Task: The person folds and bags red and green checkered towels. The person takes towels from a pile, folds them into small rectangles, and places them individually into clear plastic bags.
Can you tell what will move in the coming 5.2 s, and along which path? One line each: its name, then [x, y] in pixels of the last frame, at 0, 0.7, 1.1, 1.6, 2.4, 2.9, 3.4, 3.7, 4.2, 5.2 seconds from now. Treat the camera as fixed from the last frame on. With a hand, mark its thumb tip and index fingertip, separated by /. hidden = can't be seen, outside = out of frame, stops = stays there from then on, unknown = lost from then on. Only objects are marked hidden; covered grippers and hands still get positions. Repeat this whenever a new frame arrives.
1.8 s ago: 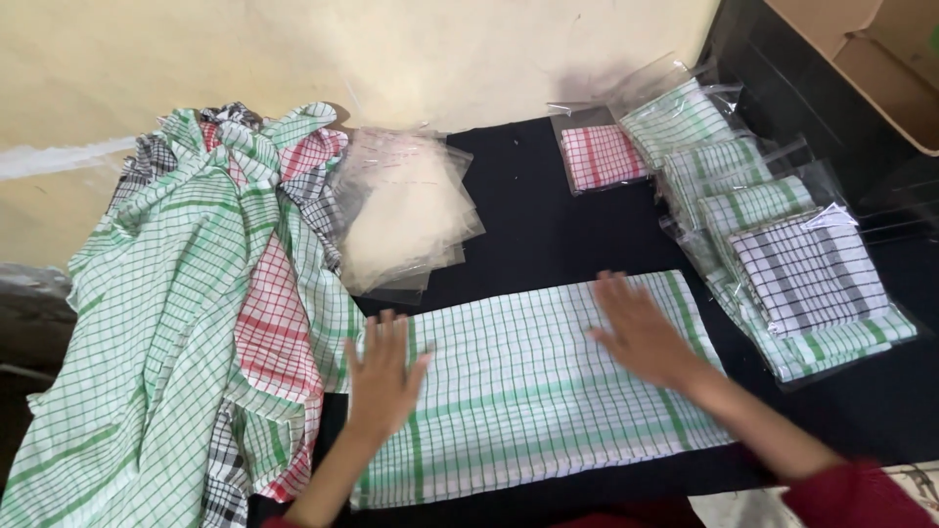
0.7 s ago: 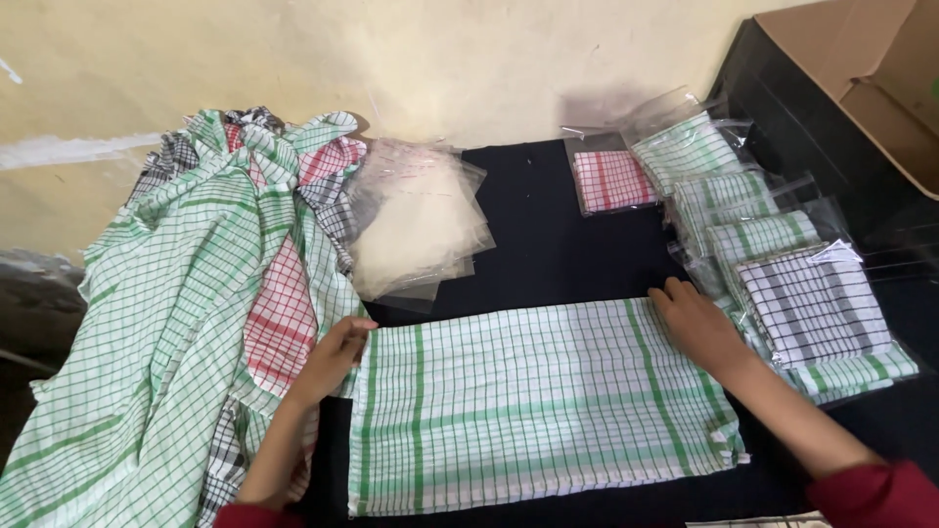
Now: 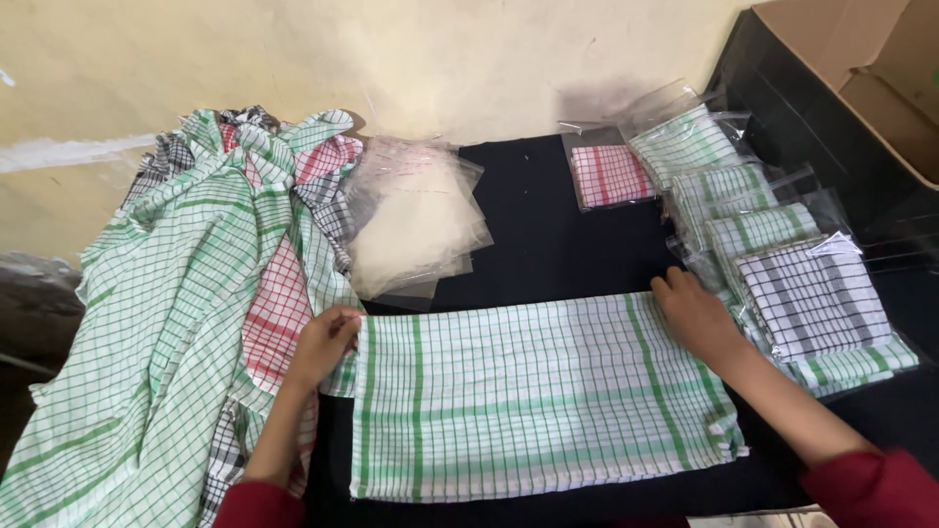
green and white checkered towel: [538, 396] [534, 381] [534, 381] [532, 383] [533, 405] [535, 424] stops
left hand: [358, 323]/[362, 320] [471, 391]/[445, 338] [432, 388]/[406, 338] [402, 324]/[402, 303] [335, 380]/[340, 372] [348, 473]/[356, 459] [375, 472]/[373, 439] [529, 410]/[526, 361] [546, 444]/[534, 371] [392, 405]/[386, 370]
right hand: [675, 304]/[658, 289] [609, 397]/[619, 340] [668, 403]/[680, 347] [661, 319]/[638, 286] [715, 358]/[702, 343] [738, 457]/[720, 447] [732, 439]/[715, 436] [589, 401]/[573, 361] [557, 430]/[547, 374] [645, 399]/[652, 341]

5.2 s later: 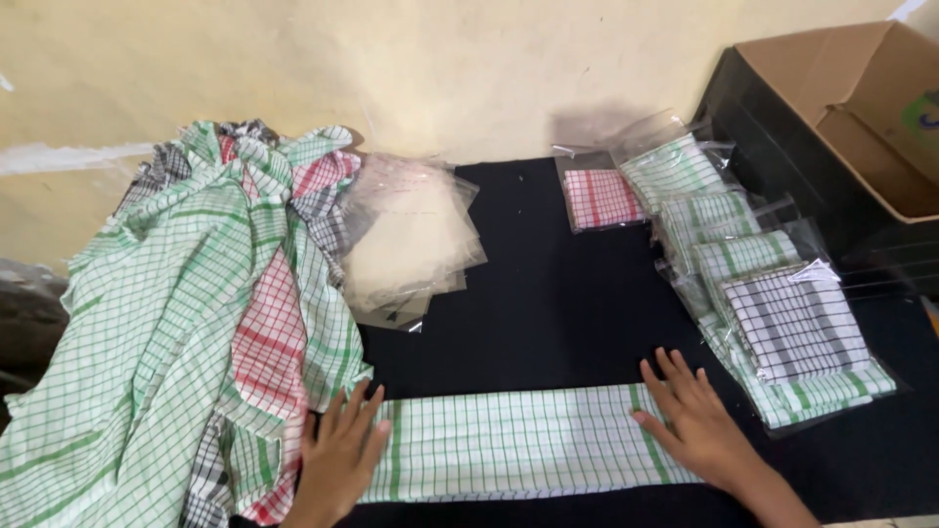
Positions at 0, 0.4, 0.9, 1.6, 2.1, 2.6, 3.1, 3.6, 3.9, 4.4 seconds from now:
green and white checkered towel: [528, 443] [529, 444] [524, 444] [497, 385] [496, 380] [513, 367] [531, 350] stops
left hand: [386, 421]/[380, 386] [376, 421]/[356, 416] [347, 445]/[327, 429] [395, 499]/[395, 475] [405, 489]/[396, 481] [423, 470]/[417, 442] [439, 418]/[442, 398] [485, 447]/[451, 390] [489, 448]/[448, 390] [447, 393]/[451, 414]
right hand: [638, 419]/[645, 361] [664, 408]/[669, 392] [684, 416]/[675, 366] [512, 319]/[497, 284] [426, 423]/[407, 390] [443, 392]/[420, 377] [473, 402]/[467, 349] [462, 452]/[436, 398] [478, 475]/[462, 394] [490, 500]/[465, 400]

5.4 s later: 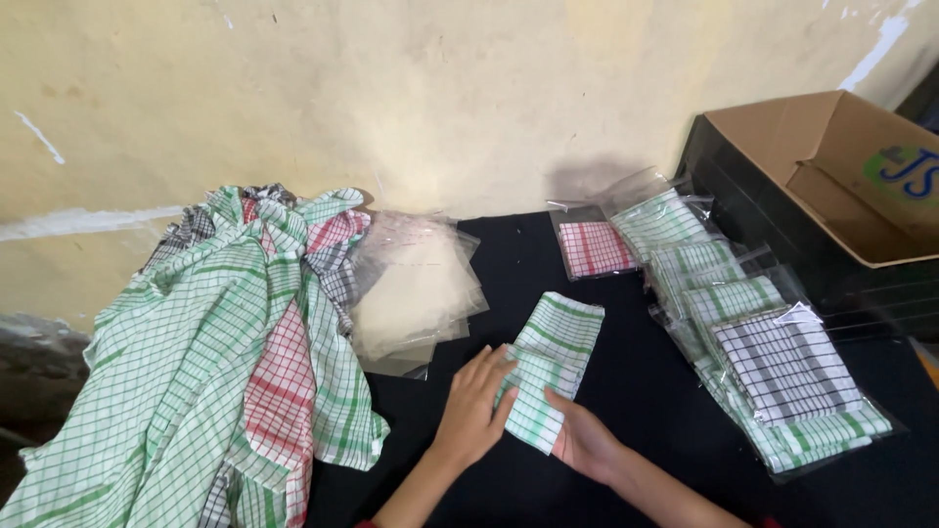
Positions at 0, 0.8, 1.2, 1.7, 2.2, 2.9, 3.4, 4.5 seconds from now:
left hand: [516, 392]/[519, 365] [492, 380]/[485, 360] [491, 381]/[488, 362] [487, 375]/[489, 364] [494, 381]/[488, 364] [503, 387]/[494, 361] [490, 373]/[494, 355] [499, 376]/[495, 350]
right hand: [543, 390]/[522, 389] [551, 388]/[531, 382] [575, 373]/[580, 340] [570, 374]/[564, 370] [559, 390]/[560, 382] [559, 390]/[547, 380] [559, 391]/[542, 374] [556, 387]/[563, 364]

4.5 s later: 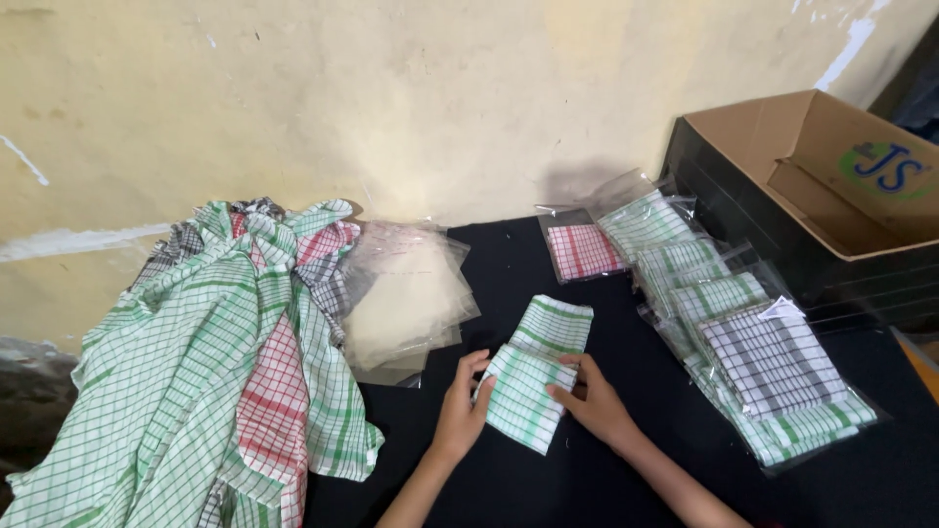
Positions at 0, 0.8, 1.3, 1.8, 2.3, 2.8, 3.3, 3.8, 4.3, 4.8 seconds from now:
green and white checkered towel: [534, 374] [539, 369] [537, 369] [535, 370] [528, 373] [536, 376] [535, 380] [543, 388] stops
left hand: [492, 376]/[488, 351] [530, 414]/[517, 366] [495, 383]/[492, 353] [493, 383]/[480, 401] [487, 385]/[507, 384] [478, 369]/[496, 388] [494, 379]/[492, 369] [512, 398]/[495, 379] [538, 389]/[533, 357] [544, 392]/[521, 353]
right hand: [549, 386]/[556, 362] [529, 424]/[527, 371] [539, 412]/[524, 371] [575, 413]/[517, 390] [541, 444]/[521, 379] [551, 376]/[538, 370] [553, 375]/[539, 368] [565, 362]/[567, 342] [546, 384]/[540, 344] [540, 387]/[537, 350]

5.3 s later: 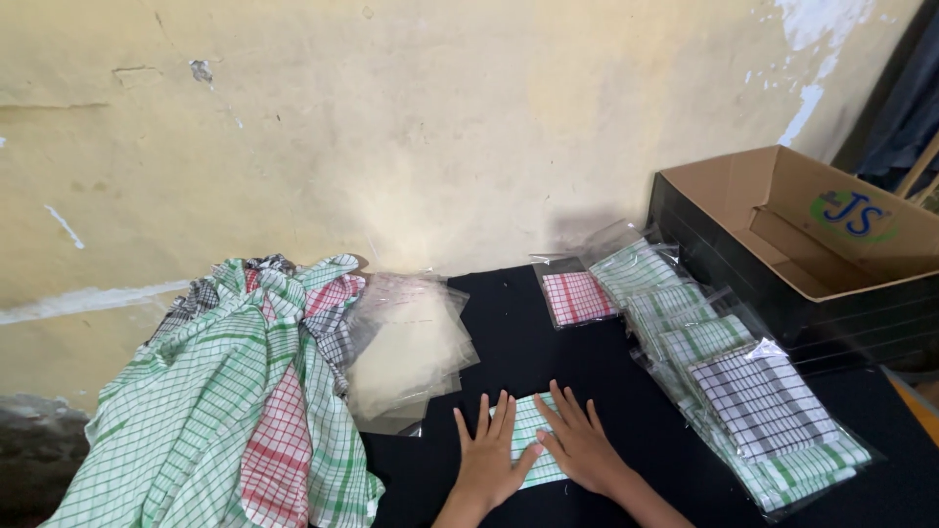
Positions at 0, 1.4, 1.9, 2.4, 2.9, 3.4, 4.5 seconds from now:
green and white checkered towel: [531, 440] [531, 440] [531, 440] [531, 440] [531, 440] [538, 435] [502, 352]
clear plastic bag: hidden [541, 404] [536, 446] [530, 449] [519, 466] [524, 488] [522, 462]
left hand: [541, 442]/[513, 397] [483, 410]/[532, 428] [504, 418]/[513, 410] [497, 420]/[518, 402] [494, 421]/[531, 410] [507, 435]/[543, 423] [500, 426]/[515, 393]
right hand: [537, 433]/[536, 394] [578, 390]/[565, 382] [559, 423]/[558, 420] [555, 419]/[549, 414] [539, 398]/[529, 384] [535, 431]/[537, 418] [521, 339]/[509, 321]

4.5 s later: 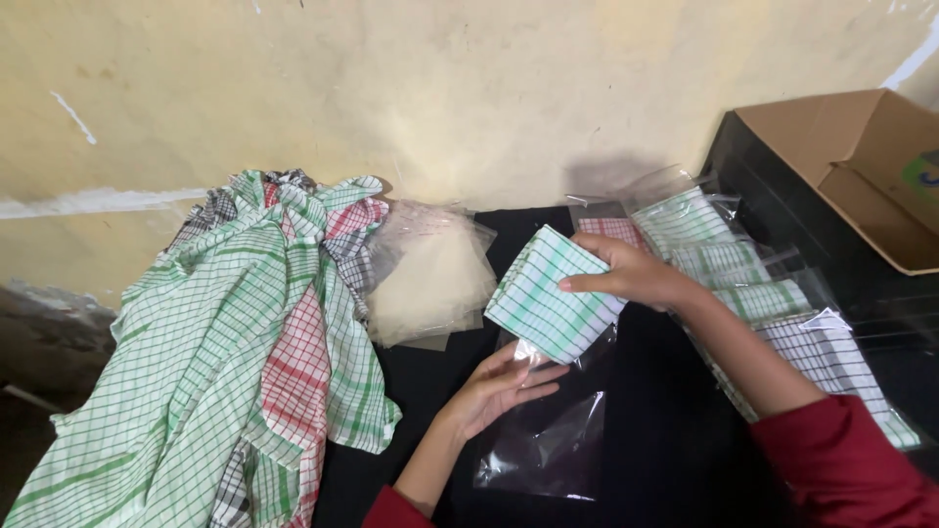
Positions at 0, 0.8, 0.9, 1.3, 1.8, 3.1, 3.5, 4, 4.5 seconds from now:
green and white checkered towel: [556, 296] [568, 308] [569, 315] [559, 321] [546, 326] [549, 318] [556, 317] [562, 284] [574, 291]
clear plastic bag: [549, 406] [552, 395] [549, 398] [542, 393] [528, 364] [542, 303] [550, 301] [557, 280] [566, 282]
left hand: [531, 369]/[546, 337] [520, 352]/[535, 338] [524, 352]/[539, 339] [521, 353]/[534, 326] [516, 350]/[512, 305] [526, 292]/[545, 249] [509, 270]/[508, 257] [524, 253]/[539, 238] [530, 272]/[527, 238]
right hand: [562, 283]/[548, 263] [570, 292]/[568, 275] [567, 298]/[559, 281] [544, 307]/[533, 284] [537, 315]/[528, 281] [586, 293]/[583, 295] [581, 268]/[578, 261] [590, 267]/[590, 256] [611, 241]/[611, 238]

